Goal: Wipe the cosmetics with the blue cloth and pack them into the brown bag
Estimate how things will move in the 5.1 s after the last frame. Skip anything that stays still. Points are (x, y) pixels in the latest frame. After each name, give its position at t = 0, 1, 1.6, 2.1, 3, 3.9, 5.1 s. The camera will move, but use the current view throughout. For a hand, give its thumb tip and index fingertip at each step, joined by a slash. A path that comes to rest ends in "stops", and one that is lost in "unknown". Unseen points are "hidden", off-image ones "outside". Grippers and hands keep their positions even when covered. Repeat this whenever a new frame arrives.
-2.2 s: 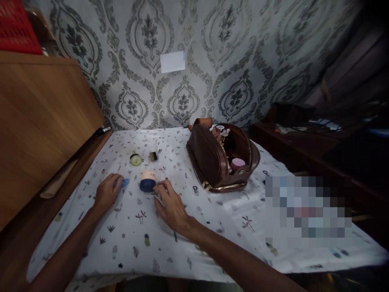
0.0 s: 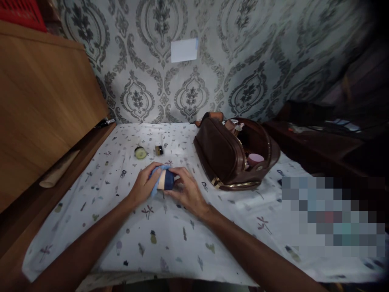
blue cloth: (157, 177) (149, 186) (156, 182) (162, 174) (154, 190) (147, 192) (149, 187)
peach jar with navy lid: (165, 180) (162, 178) (173, 173) (169, 183) (166, 186) (167, 179) (166, 177)
left hand: (162, 168)/(166, 169) (155, 160)/(158, 172) (161, 168)/(158, 178) (163, 175)/(169, 167) (163, 169)/(165, 178) (163, 174)/(166, 177) (164, 175)/(165, 171)
right hand: (163, 190)/(166, 171) (163, 189)/(169, 166) (176, 171)/(175, 166) (161, 194)/(164, 178) (163, 193)/(164, 179) (165, 188)/(171, 166) (167, 183)/(170, 167)

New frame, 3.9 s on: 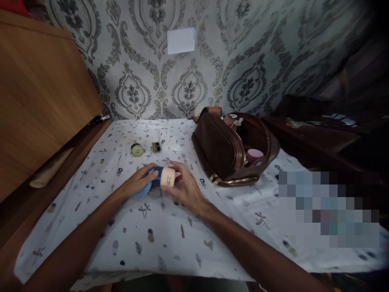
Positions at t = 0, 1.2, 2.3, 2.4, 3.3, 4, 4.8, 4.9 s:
blue cloth: (143, 190) (145, 185) (151, 182) (150, 183) (145, 179) (171, 164) (176, 179) (175, 180)
peach jar with navy lid: (164, 177) (163, 174) (164, 178) (163, 179) (158, 191) (173, 181) (182, 167) (180, 166)
left hand: (160, 171)/(163, 174) (161, 173)/(162, 169) (162, 175)/(162, 168) (162, 175)/(161, 169) (151, 176)/(156, 174) (171, 160)/(172, 162) (180, 161)/(176, 153) (177, 160)/(175, 154)
right hand: (162, 185)/(168, 163) (164, 180)/(167, 164) (162, 188)/(165, 173) (160, 193)/(164, 173) (166, 180)/(155, 196) (178, 189)/(171, 169) (185, 160)/(180, 162) (183, 162)/(176, 163)

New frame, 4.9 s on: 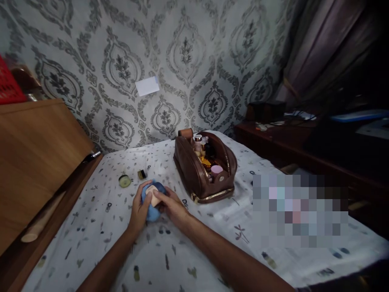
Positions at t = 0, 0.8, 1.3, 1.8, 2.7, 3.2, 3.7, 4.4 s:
blue cloth: (151, 208) (156, 191) (145, 217) (147, 212) (146, 214) (146, 216) (148, 206) (170, 167)
peach jar with navy lid: (155, 194) (162, 191) (151, 199) (156, 200) (153, 195) (151, 198) (153, 194) (189, 177)
left hand: (150, 189)/(152, 182) (153, 197)/(158, 186) (140, 187)/(148, 188) (147, 193)/(155, 187) (148, 194)/(149, 185) (143, 190)/(149, 187) (143, 193)/(145, 183) (175, 143)/(176, 150)
right hand: (154, 191)/(154, 190) (155, 197)/(160, 183) (146, 207)/(152, 186) (149, 211)/(153, 190) (149, 204)/(151, 187) (148, 207)/(147, 191) (151, 194)/(154, 186) (184, 187)/(182, 164)

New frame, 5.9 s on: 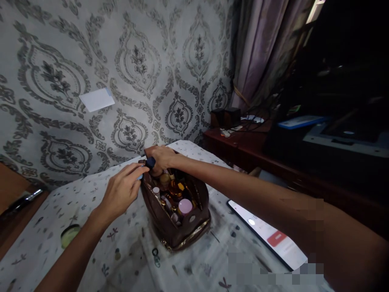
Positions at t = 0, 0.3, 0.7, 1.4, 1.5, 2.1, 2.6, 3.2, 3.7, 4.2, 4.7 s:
blue cloth: (141, 170) (143, 173) (142, 177) (97, 215) (96, 224) (85, 287) outside (88, 275) outside (90, 280) (88, 271)
small amber jar with black lid: (98, 217) (98, 217) (98, 217) (101, 224) (102, 225) (111, 264) (108, 277) (110, 264) (108, 271) (115, 255) (118, 251)
left hand: (135, 178)/(150, 168) (137, 178)/(150, 168) (136, 185)/(148, 164) (95, 222)/(98, 209) (89, 226)/(95, 217) (94, 257)/(97, 264) (87, 265)/(87, 280) (81, 268)/(87, 239) (81, 276)/(92, 272) (101, 286)/(104, 253) (79, 265)/(85, 245)

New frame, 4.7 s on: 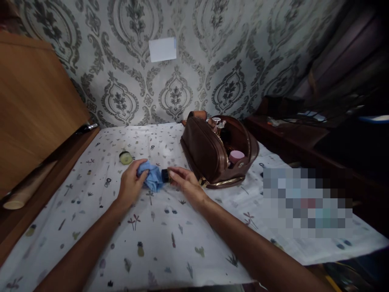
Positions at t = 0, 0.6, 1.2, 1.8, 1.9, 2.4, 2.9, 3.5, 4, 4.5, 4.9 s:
blue cloth: (151, 176) (159, 182) (154, 185) (148, 189) (148, 190) (154, 182) (151, 187) (152, 185) (149, 192) stops
small amber jar with black lid: (167, 175) (168, 185) (162, 179) (158, 182) (159, 179) (164, 177) (162, 176) (163, 174) (161, 177) (163, 173) (165, 171)
left hand: (148, 169)/(148, 161) (165, 190)/(165, 176) (159, 174)/(158, 177) (153, 168)/(151, 180) (152, 169)/(154, 175) (165, 181)/(165, 169) (160, 175)/(159, 182) (162, 180)/(162, 169) (157, 170)/(156, 185) (153, 167)/(157, 181) (152, 166)/(157, 182)
right hand: (169, 172)/(166, 169) (167, 174)/(164, 181) (161, 183)/(163, 179) (157, 191)/(161, 177) (159, 186)/(162, 176) (167, 173)/(164, 176) (163, 182)/(163, 169) (165, 179)/(165, 168) (164, 181)/(163, 169) (169, 172)/(164, 167) (171, 169)/(165, 167)

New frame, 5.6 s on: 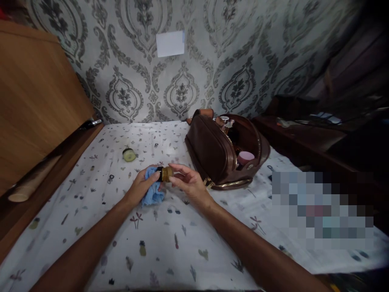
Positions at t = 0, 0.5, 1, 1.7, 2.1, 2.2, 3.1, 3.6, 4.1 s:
left hand: (161, 171)/(161, 175) (165, 175)/(162, 173) (168, 179)/(166, 169) (169, 182)/(167, 170) (167, 180)/(166, 168) (167, 180)/(166, 169) (167, 179)/(165, 171) (169, 181)/(167, 166) (168, 180)/(166, 166)
right hand: (169, 178)/(168, 166) (168, 180)/(169, 167) (172, 171)/(170, 168) (170, 174)/(174, 176) (171, 176)/(170, 171) (170, 178)/(170, 170) (170, 174)/(170, 174) stops

